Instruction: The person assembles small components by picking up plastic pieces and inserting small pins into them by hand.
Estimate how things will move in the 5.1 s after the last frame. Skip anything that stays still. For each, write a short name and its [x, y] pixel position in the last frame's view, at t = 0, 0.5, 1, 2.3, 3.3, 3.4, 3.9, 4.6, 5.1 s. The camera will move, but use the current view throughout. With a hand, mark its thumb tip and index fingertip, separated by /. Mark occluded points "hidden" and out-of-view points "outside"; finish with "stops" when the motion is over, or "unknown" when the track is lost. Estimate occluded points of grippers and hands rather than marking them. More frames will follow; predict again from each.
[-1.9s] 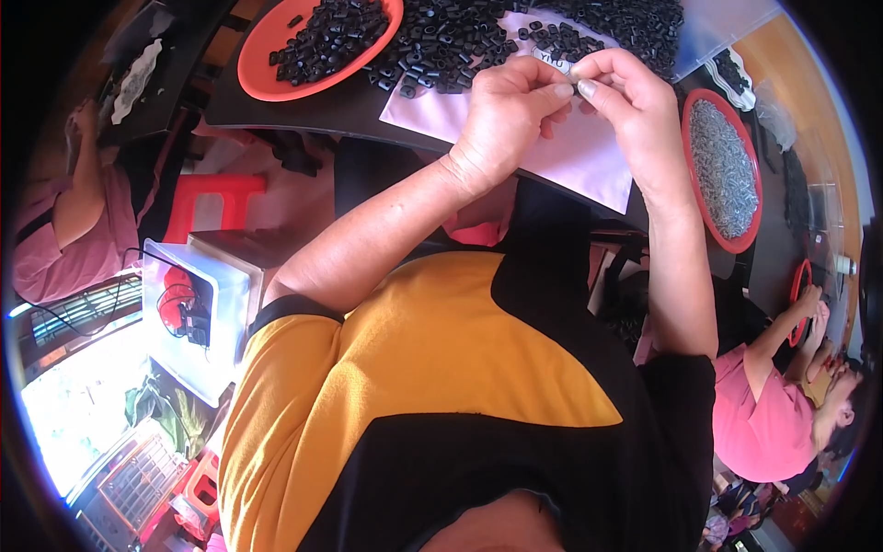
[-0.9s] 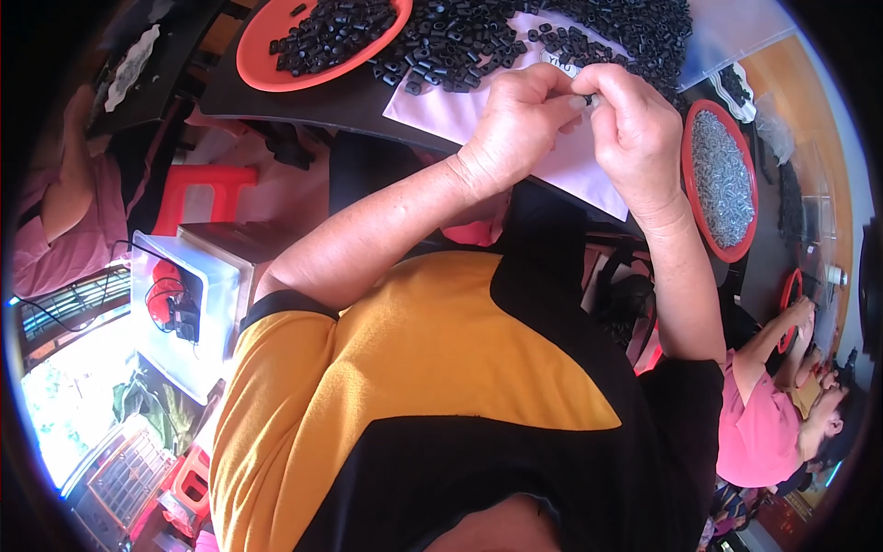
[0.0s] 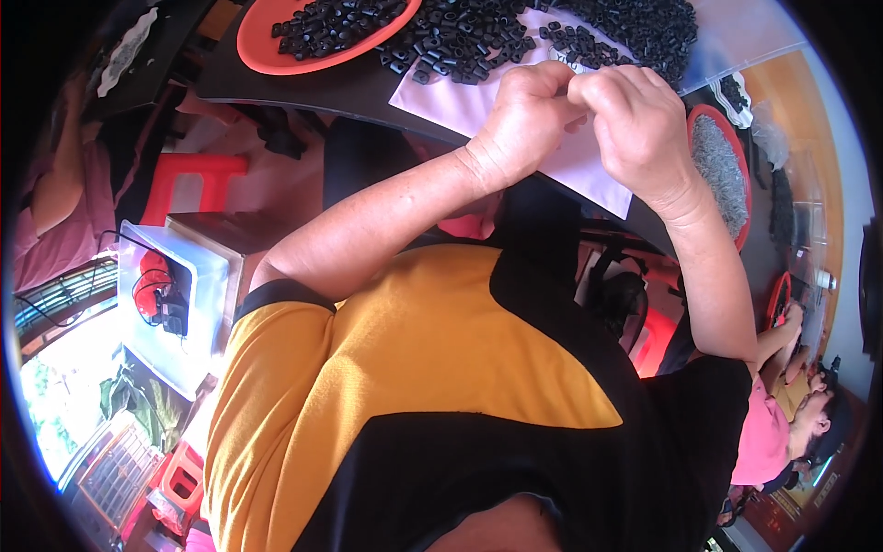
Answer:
left hand: [580, 105]/[582, 108] [552, 84]/[576, 84] [492, 37]/[497, 42] [582, 92]/[588, 90] [592, 122]/[586, 113] [588, 119]/[581, 108] [559, 65]/[567, 61] [596, 119]/[593, 111] [597, 117]/[589, 118]
right hand: [591, 107]/[586, 103] [560, 102]/[563, 78] [586, 82]/[588, 68] [623, 113]/[616, 103] [605, 123]/[605, 122] [605, 125]/[604, 125] [625, 122]/[617, 125] [614, 125]/[618, 121] [623, 104]/[623, 94]

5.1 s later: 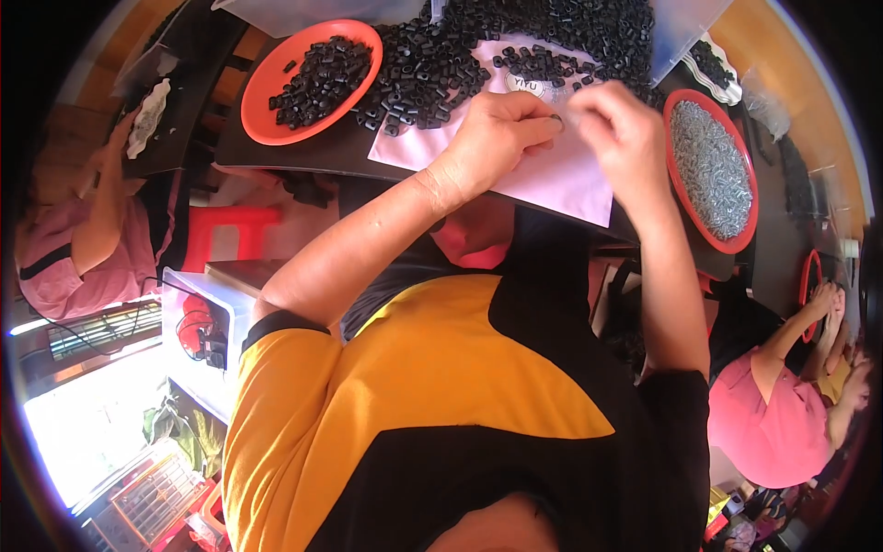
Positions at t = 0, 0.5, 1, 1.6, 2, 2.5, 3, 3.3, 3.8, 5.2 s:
small black plastic piece: [557, 119] [566, 135] [564, 135] [549, 113] [552, 114] [550, 114] [552, 120] [554, 119] hidden hidden
left hand: [563, 131]/[558, 134] [561, 146]/[563, 138] [560, 145]/[561, 136] [547, 120]/[549, 118] [546, 121]/[548, 119] [544, 120]/[545, 119] stops
right hand: [586, 112]/[583, 102] [561, 60]/[559, 55] [558, 70]/[549, 63] [576, 78]/[568, 72] [561, 102]/[553, 97] [560, 105]/[551, 99] [565, 113]/[558, 98] [572, 117]/[560, 100] [568, 123]/[541, 114] [565, 121]/[536, 106]

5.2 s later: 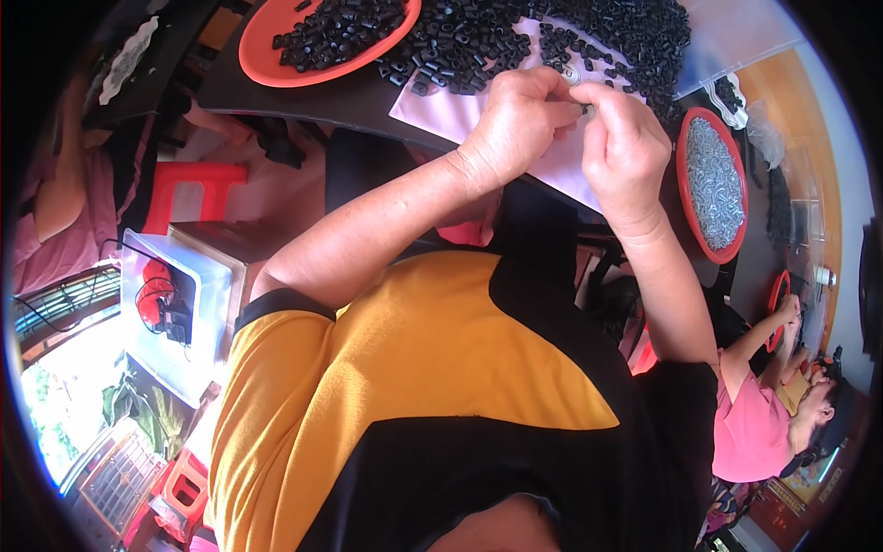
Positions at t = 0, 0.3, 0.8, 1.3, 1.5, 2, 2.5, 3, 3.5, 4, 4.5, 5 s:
left hand: [573, 115]/[571, 114] [564, 102]/[567, 103] [553, 105]/[558, 106] [551, 131]/[565, 127] [554, 133]/[566, 131] [555, 134]/[565, 133] [566, 132]/[567, 139] [566, 134]/[566, 143] [569, 126]/[566, 136] [563, 133]/[565, 139] stops
right hand: [601, 116]/[580, 95] [576, 113]/[570, 87] [559, 123]/[572, 96] [555, 148]/[571, 121] [551, 150]/[574, 121] [558, 147]/[574, 127] [603, 140]/[591, 121] [590, 134]/[579, 124] [597, 123]/[588, 101] [596, 122]/[577, 109] [591, 121]/[590, 100] [577, 141]/[569, 115]

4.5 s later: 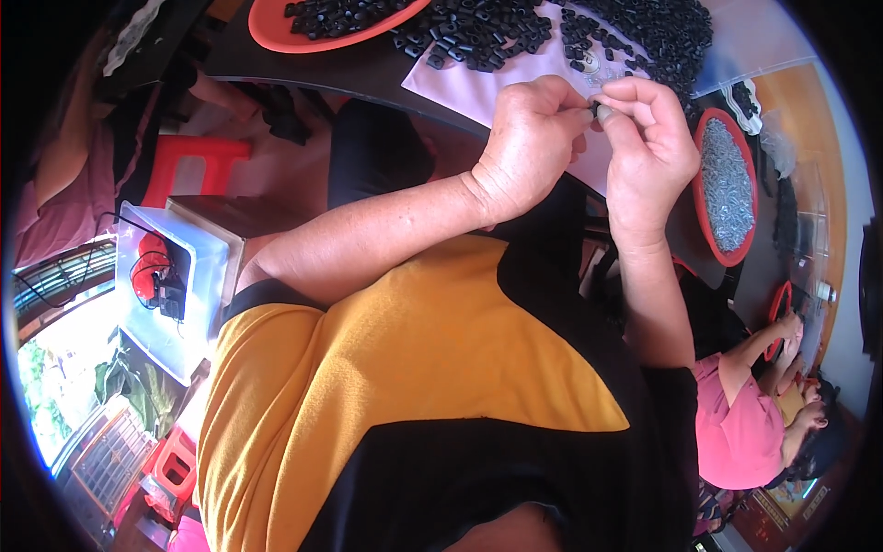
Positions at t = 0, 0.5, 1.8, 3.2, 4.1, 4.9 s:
small black plastic piece: hidden hidden hidden [566, 110] [607, 106] [596, 116]
left hand: [589, 115]/[588, 121] [584, 117]/[587, 122] [582, 90]/[587, 80] [555, 107]/[564, 98] [596, 98]/[599, 101] [591, 125]/[593, 121]
right hand: [612, 110]/[614, 88] [598, 128]/[594, 99] [645, 81]/[642, 61] [627, 64]/[619, 52] [611, 116]/[616, 101] [589, 21]/[584, 15]

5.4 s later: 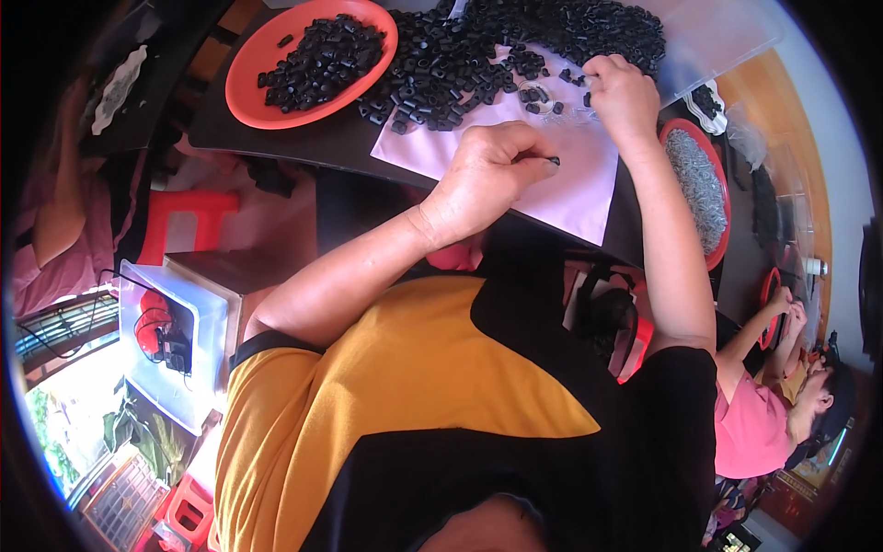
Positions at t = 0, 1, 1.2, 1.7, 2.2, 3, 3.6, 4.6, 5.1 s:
small black plastic piece: [555, 160] [550, 155] [551, 146] [548, 140] [547, 135] [547, 143] hidden hidden hidden
left hand: [548, 170]/[550, 163] [547, 169]/[548, 161] [546, 156]/[547, 151] [541, 147]/[543, 142] [542, 143]/[542, 139] [536, 148]/[540, 148] [528, 140]/[537, 135] [456, 75]/[453, 66] [530, 120]/[536, 113]
right hand: [596, 77]/[589, 69] [580, 80]/[573, 74] [583, 79]/[577, 71] [565, 138]/[559, 134] [565, 136]/[552, 121] [565, 140]/[547, 131] [528, 150]/[528, 131] [571, 120]/[571, 114] [597, 128]/[596, 119]

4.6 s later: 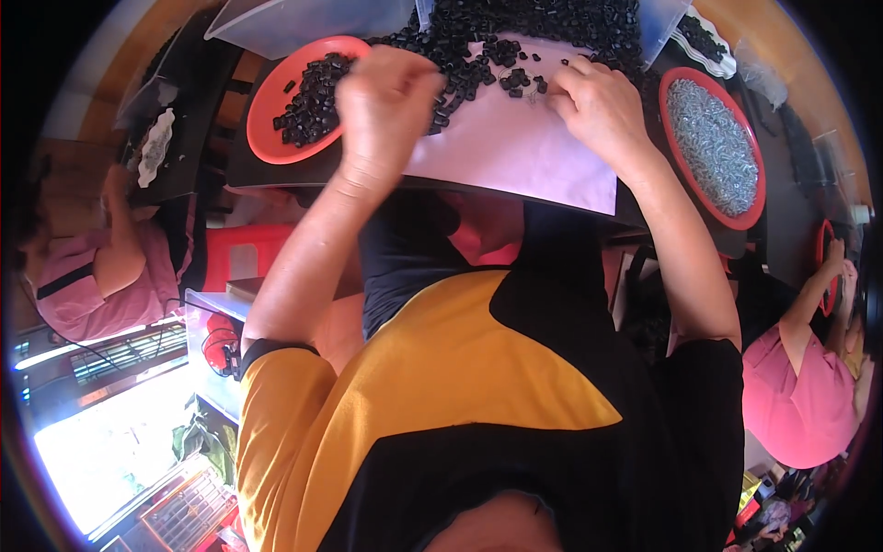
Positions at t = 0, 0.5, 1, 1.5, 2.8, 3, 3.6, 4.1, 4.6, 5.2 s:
small black plastic piece: hidden hidden hidden [549, 102] [543, 114] [528, 111] [526, 110] [529, 114] [531, 115] [533, 119]
left hand: [431, 82]/[425, 76] [521, 106]/[524, 97] [526, 80]/[535, 73] [544, 107]/[545, 102] [536, 115]/[543, 119] [521, 110]/[531, 115] [518, 115]/[525, 117] [523, 120]/[527, 120] [526, 121]/[529, 121] [529, 128]/[531, 130]
right hand: [562, 95]/[561, 90] [589, 97]/[586, 87] [562, 99]/[558, 89] [562, 104]/[558, 100] [547, 125]/[549, 107] [542, 114]/[541, 100] [546, 75]/[544, 71] [538, 107]/[532, 108] [552, 109]/[527, 98] [548, 111]/[520, 104]

